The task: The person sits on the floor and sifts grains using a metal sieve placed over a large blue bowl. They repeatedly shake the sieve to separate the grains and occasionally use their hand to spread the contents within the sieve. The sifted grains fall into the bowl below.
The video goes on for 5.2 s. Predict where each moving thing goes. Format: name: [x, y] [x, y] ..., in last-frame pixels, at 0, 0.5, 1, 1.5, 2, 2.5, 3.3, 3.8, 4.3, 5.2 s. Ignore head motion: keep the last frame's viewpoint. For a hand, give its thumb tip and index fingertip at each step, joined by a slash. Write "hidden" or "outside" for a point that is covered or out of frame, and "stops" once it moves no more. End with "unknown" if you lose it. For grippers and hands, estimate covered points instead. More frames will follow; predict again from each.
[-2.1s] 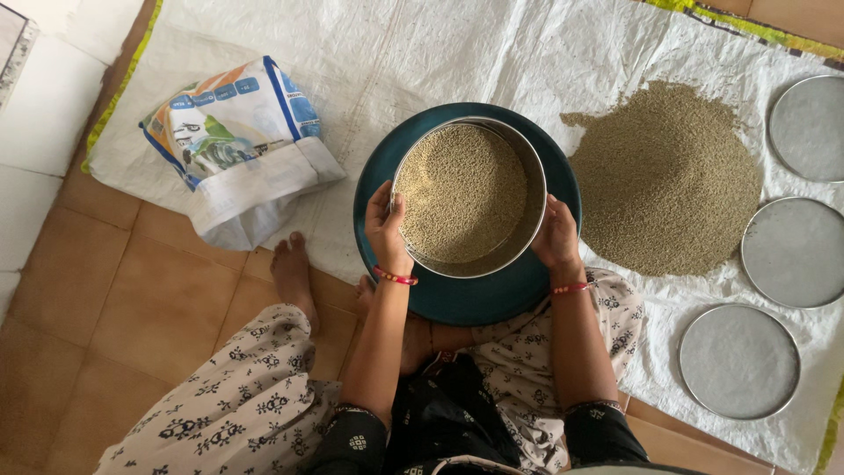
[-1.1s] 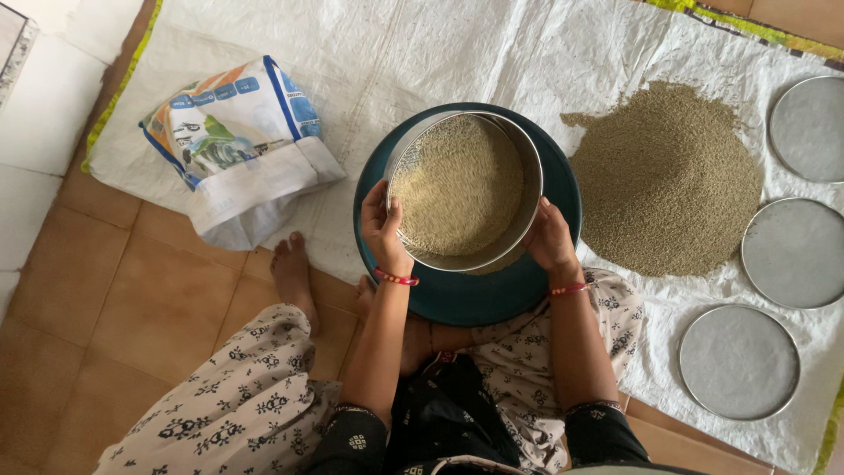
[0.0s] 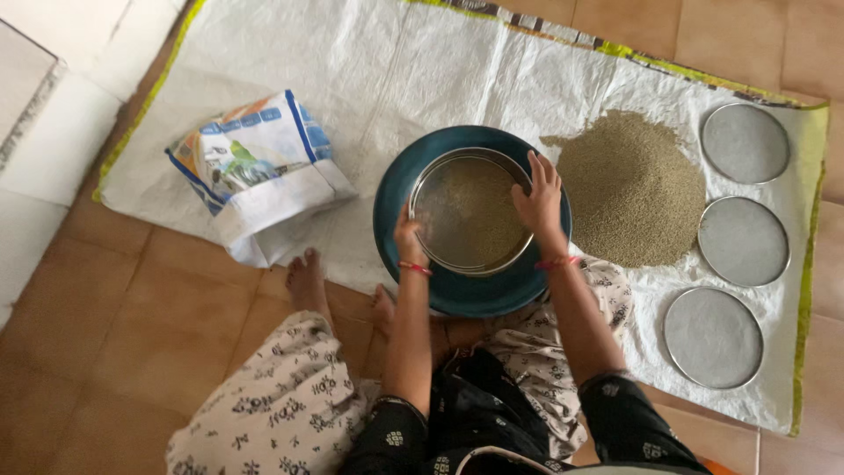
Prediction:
round metal sieve: [472, 211] [476, 217] [474, 225] [479, 228] [480, 229] [478, 228] [477, 221] [484, 234] [473, 230] [499, 216]
left hand: [420, 225]/[411, 195] [429, 241]/[414, 212] [427, 246]/[415, 213] [431, 245]/[419, 214] [429, 248]/[418, 214] [430, 248]/[420, 216] [430, 242]/[417, 211] [434, 249]/[425, 213] [425, 248]/[414, 218] [394, 232]/[369, 219]
right hand: [516, 187]/[532, 152] [449, 179]/[480, 172] [431, 225]/[443, 210] [432, 220]/[451, 184] [430, 212]/[451, 180] [432, 239]/[435, 217] [460, 217]/[498, 190] [437, 254]/[435, 224] [449, 273]/[425, 248] [546, 226]/[551, 199]

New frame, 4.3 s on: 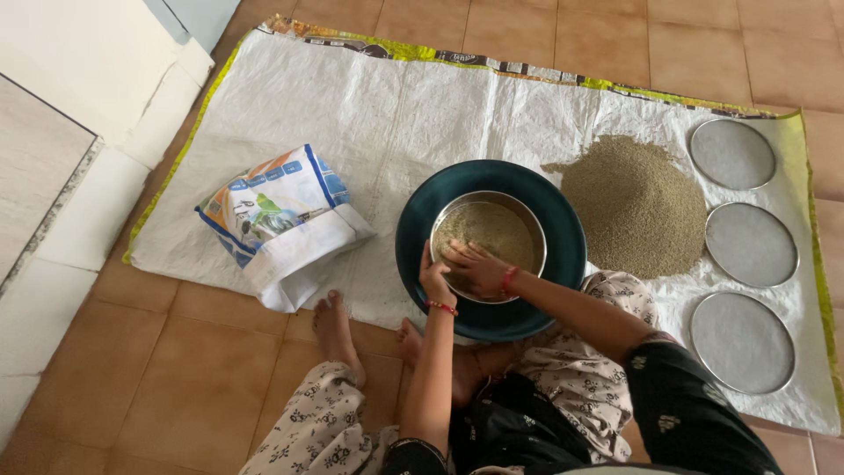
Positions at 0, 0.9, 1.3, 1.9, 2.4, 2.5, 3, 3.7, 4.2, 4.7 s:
round metal sieve: [488, 247] [509, 233] [491, 261] [499, 248] [492, 259] [498, 239] [492, 256] stops
left hand: [445, 266]/[430, 239] [412, 253]/[388, 243] [421, 260]/[393, 250] [419, 260]/[393, 250] [419, 262]/[392, 249] [418, 262]/[392, 250] [414, 260]/[388, 249] [411, 255]/[388, 247] [408, 245]/[389, 238] [410, 242]/[392, 234]
right hand: [468, 289]/[444, 267] [554, 239]/[556, 214] [540, 249]/[539, 219] [546, 246]/[546, 220] [540, 249]/[541, 222] [542, 252]/[545, 225] [537, 248]/[534, 225] stops

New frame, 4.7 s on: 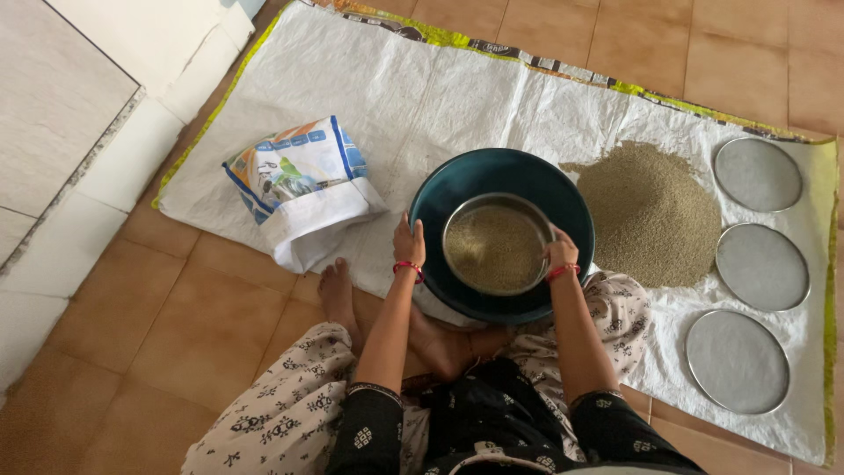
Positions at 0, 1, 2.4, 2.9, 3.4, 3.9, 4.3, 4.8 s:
round metal sieve: [498, 244] [493, 245] [697, 183] [730, 168] [737, 151] [656, 174] [630, 168] [747, 242]
right hand: [544, 241]/[545, 217] [540, 244]/[542, 218] [768, 199]/[791, 172] [760, 167]/[755, 149] [727, 166]/[719, 156] [665, 185]/[646, 182] [650, 174]/[637, 171] [761, 302]/[807, 297]

